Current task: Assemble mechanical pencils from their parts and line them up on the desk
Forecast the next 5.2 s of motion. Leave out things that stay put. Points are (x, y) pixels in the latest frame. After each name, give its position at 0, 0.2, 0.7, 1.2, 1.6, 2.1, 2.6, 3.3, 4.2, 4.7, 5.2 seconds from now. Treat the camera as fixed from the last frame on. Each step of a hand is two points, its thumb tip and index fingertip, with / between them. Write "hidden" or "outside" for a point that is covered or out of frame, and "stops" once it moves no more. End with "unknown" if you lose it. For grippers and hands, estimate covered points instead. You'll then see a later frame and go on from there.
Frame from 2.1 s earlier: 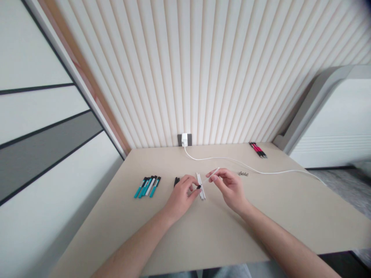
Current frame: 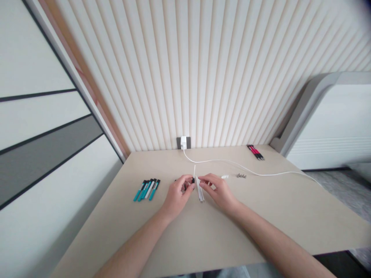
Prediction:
black pencil grip section: (193, 181) (183, 173) (180, 172) (186, 178) (192, 176) (191, 177) (197, 176) (207, 188) (207, 191) stops
thin white lead tube: (194, 171) (183, 163) (179, 163) (184, 169) (188, 166) (187, 169) (193, 168) (204, 179) (203, 179) hidden hidden
teal pencil barrel: (154, 190) (154, 190) (154, 190) (154, 190) hidden hidden hidden (172, 177) (180, 176) (189, 177) (195, 177)
left hand: (193, 185)/(194, 179) (184, 176)/(184, 171) (181, 175)/(181, 170) (188, 180)/(189, 178) (162, 177)/(161, 178) (161, 183)/(160, 184) (161, 182)/(163, 183) (171, 170)/(171, 165) (182, 176)/(180, 173) (183, 175)/(183, 172) (186, 176)/(185, 174)
right hand: (201, 184)/(197, 180) (199, 189)/(194, 186) (185, 180)/(181, 178) (190, 185)/(186, 180) (195, 181)/(192, 176) (194, 182)/(191, 176) (200, 180)/(197, 176) (210, 189)/(211, 190) (213, 171)/(210, 173) (202, 181)/(198, 183) (203, 181)/(200, 178)

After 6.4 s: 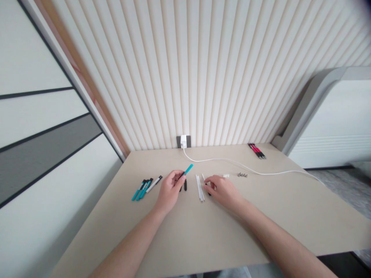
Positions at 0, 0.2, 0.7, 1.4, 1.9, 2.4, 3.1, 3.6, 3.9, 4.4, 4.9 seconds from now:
black pencil grip section: (208, 189) (208, 186) (210, 188) (213, 184) (209, 180) (211, 179) (207, 178) (206, 178) (205, 176) (206, 180) (196, 190)
teal pencil barrel: (187, 171) (188, 176) (186, 177) (186, 176) (192, 181) (195, 181) (192, 178) (193, 178) (192, 177) (192, 178) (188, 176)
left hand: (185, 177)/(186, 175) (184, 179)/(186, 177) (182, 179)/(184, 179) (182, 179)/(184, 178) (187, 183)/(191, 182) (189, 184)/(191, 181) (188, 181)/(188, 178) (189, 181)/(188, 179) (188, 180)/(188, 178) (188, 181)/(188, 178) (191, 180)/(181, 163)
right hand: (206, 185)/(205, 184) (208, 188)/(206, 183) (212, 190)/(211, 193) (211, 184)/(205, 183) (212, 182)/(203, 180) (209, 181)/(205, 175) (208, 181)/(205, 178) (209, 178)/(207, 181) (210, 177)/(206, 176) (210, 177)/(211, 189) (198, 194)/(201, 202)

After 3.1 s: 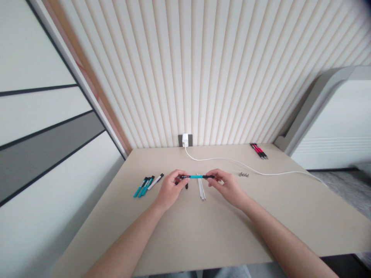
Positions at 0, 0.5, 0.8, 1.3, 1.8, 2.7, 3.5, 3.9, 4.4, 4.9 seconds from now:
black pencil grip section: (209, 177) (207, 177) (207, 175) (207, 178) (197, 188) (197, 195) (198, 187) stops
left hand: (189, 179)/(189, 177) (190, 179)/(190, 177) (189, 179)/(189, 177) (190, 179)/(190, 176) (192, 179)/(182, 162) (195, 182)/(189, 164) (196, 181)/(197, 177) (197, 183)/(199, 176) (197, 184)/(198, 180) (198, 185)/(199, 181)
right hand: (210, 179)/(206, 176) (210, 177)/(208, 180) (211, 176)/(207, 174) (211, 176)/(212, 188) (199, 192)/(202, 201) (197, 199)/(201, 206) (200, 192)/(202, 198) (200, 190)/(200, 200) (197, 195)/(197, 198) (197, 195)/(198, 198)

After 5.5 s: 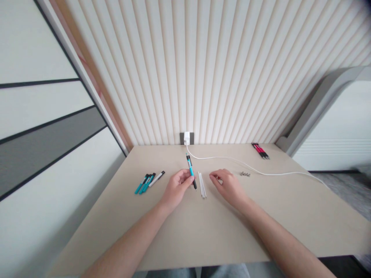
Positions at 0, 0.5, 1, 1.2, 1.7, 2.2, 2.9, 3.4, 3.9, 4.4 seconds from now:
black pencil grip section: (195, 184) (192, 182) (197, 178) (196, 180) (194, 176) (200, 180) (208, 175) (213, 171) stops
teal pencil barrel: (191, 167) (188, 165) (187, 165) (186, 168) (187, 177) (191, 182) (196, 177) (199, 172) (199, 171) (197, 169)
silver cone pencil tip: hidden hidden hidden hidden (219, 170) (208, 179) (215, 175) (219, 170) (218, 173) (219, 169)
left hand: (195, 178)/(195, 175) (191, 176)/(185, 161) (190, 178)/(194, 169) (191, 180)/(195, 173) (191, 180)/(192, 178) (196, 185)/(195, 183) (191, 182)/(191, 173) (187, 173)/(188, 172) (185, 173)/(187, 170) (184, 171)/(185, 169)
right hand: (213, 177)/(209, 179) (244, 167)/(243, 166) (243, 172)/(241, 171) (243, 173)/(242, 173) (222, 170)/(220, 171) (210, 180)/(209, 179) (214, 177)/(211, 175) (217, 172)/(216, 169) (217, 172)/(217, 177) (218, 172)/(216, 169)

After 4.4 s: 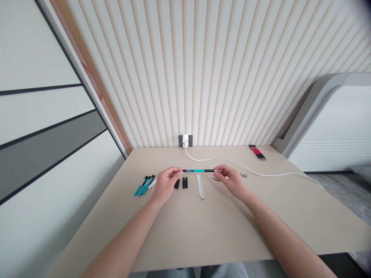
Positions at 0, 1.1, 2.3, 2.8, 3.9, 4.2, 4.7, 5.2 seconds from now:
black pencil grip section: (209, 171) (211, 173) (199, 182) (193, 201) (198, 195) (198, 194) (196, 180) (210, 168)
teal pencil barrel: (195, 171) (196, 172) (185, 172) (197, 179) (200, 176) (200, 175) (189, 168) (200, 157)
silver cone pencil tip: (216, 171) (218, 173) (205, 186) (191, 210) (197, 203) (197, 203) hidden hidden
left hand: (182, 172)/(184, 171) (183, 173)/(185, 172) (189, 174)/(185, 164) (203, 186)/(200, 188) (202, 185)/(204, 180) (203, 185)/(204, 181) (194, 176)/(194, 173) (195, 178)/(196, 173)
right hand: (216, 173)/(214, 171) (218, 172)/(217, 182) (204, 183)/(202, 197) (203, 180)/(200, 169) (200, 181)/(200, 167) (200, 181)/(200, 166) (200, 186)/(196, 177) (212, 174)/(207, 170)

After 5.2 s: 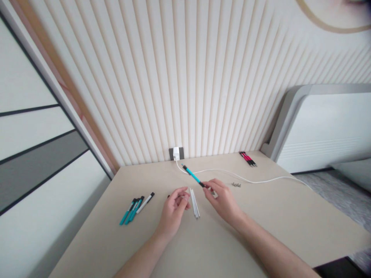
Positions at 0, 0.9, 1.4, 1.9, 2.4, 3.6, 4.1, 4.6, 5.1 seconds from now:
black pencil grip section: (202, 185) (246, 162) stops
teal pencil barrel: (192, 174) (241, 156) stops
black pencil grip section: (179, 199) (179, 199) (179, 199) (179, 199) (179, 199) (179, 199) (184, 198) (185, 199) (190, 203)
left hand: (188, 196)/(189, 190) (201, 222)/(206, 224) (202, 222)/(206, 224) (202, 223)/(206, 226) (201, 225)/(207, 225) (177, 208)/(178, 197) (184, 206)/(186, 193) (188, 207)/(187, 194) (191, 209)/(193, 200)
right hand: (206, 189)/(201, 185) (248, 165)/(249, 167) (249, 167)/(250, 168) (250, 165)/(250, 167) (248, 164)/(248, 163) (207, 186)/(204, 186) (210, 188)/(208, 187) (208, 190)/(208, 193) (197, 192)/(195, 192)

